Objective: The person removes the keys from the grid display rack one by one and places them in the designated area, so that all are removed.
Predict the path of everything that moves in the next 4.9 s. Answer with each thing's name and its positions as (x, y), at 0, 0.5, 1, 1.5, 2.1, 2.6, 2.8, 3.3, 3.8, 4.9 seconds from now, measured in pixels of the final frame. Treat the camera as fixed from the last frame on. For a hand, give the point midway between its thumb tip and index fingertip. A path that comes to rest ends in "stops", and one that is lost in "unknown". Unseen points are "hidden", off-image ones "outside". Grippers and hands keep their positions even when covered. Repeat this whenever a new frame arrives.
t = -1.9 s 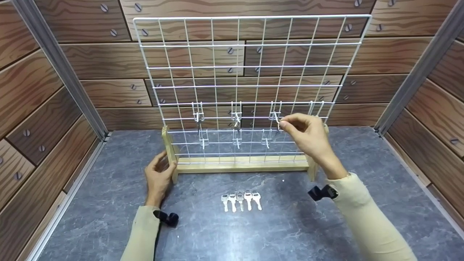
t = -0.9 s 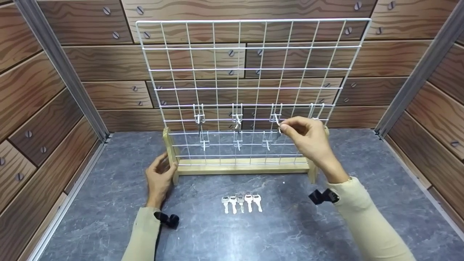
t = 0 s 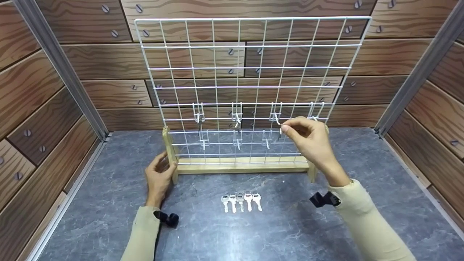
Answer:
silver key on a ring: (281, 133) (281, 135) (279, 141) (278, 147) (276, 153) (274, 157) (274, 159) (272, 166) (272, 171) (266, 189)
right hand: (287, 132) (287, 133) (288, 136) (286, 142) (285, 149) (283, 153) (282, 156) (281, 162) (280, 167) (273, 182)

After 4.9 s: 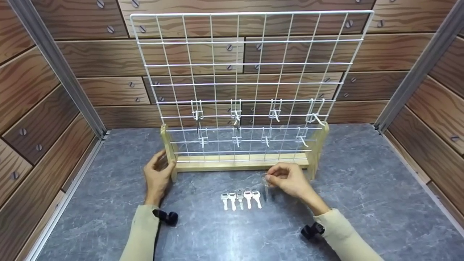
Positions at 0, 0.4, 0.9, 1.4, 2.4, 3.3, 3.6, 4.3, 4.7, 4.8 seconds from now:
silver key on a ring: (266, 186) (264, 191) (263, 195) stops
right hand: (273, 179) (270, 185) (270, 188) (270, 189) (273, 189) (275, 172) (276, 164) (272, 148) (266, 141) (265, 140)

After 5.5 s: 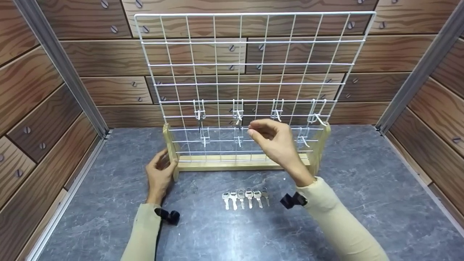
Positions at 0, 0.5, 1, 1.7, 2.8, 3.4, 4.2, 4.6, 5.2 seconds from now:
silver key on a ring: (239, 123) (239, 123) (239, 123) (237, 124) (240, 125) (240, 126) (241, 128) (243, 130) (245, 133)
right hand: (256, 133) (251, 128) (248, 124) (246, 121) (247, 122) (249, 122) (251, 124) (253, 126) (255, 130)

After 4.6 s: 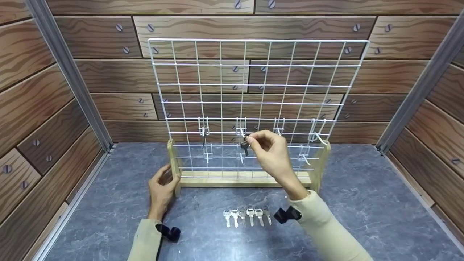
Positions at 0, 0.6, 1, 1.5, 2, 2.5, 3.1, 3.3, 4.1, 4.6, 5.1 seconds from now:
silver key on a ring: (245, 146) (248, 150) (252, 155) (259, 160) (264, 168) (267, 174) (269, 180) (270, 181) (274, 187) (276, 192) (276, 198)
right hand: (255, 143) (257, 147) (261, 151) (268, 157) (272, 163) (276, 170) (279, 177) (279, 178) (283, 184) (284, 188) (282, 193)

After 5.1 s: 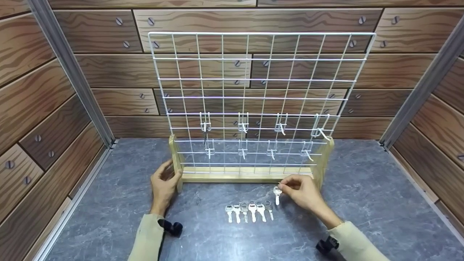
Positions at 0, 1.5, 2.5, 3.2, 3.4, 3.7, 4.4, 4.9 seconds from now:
silver key on a ring: (278, 194) (277, 209) stops
right hand: (284, 188) (283, 203) (283, 203) (278, 187) (274, 181) (265, 175) (253, 166) (247, 160)

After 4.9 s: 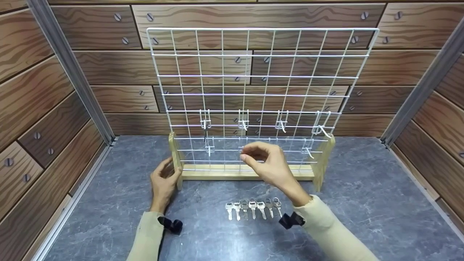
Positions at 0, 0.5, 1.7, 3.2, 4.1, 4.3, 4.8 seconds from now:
right hand: (248, 158) (243, 154) (232, 146) (216, 130) stops

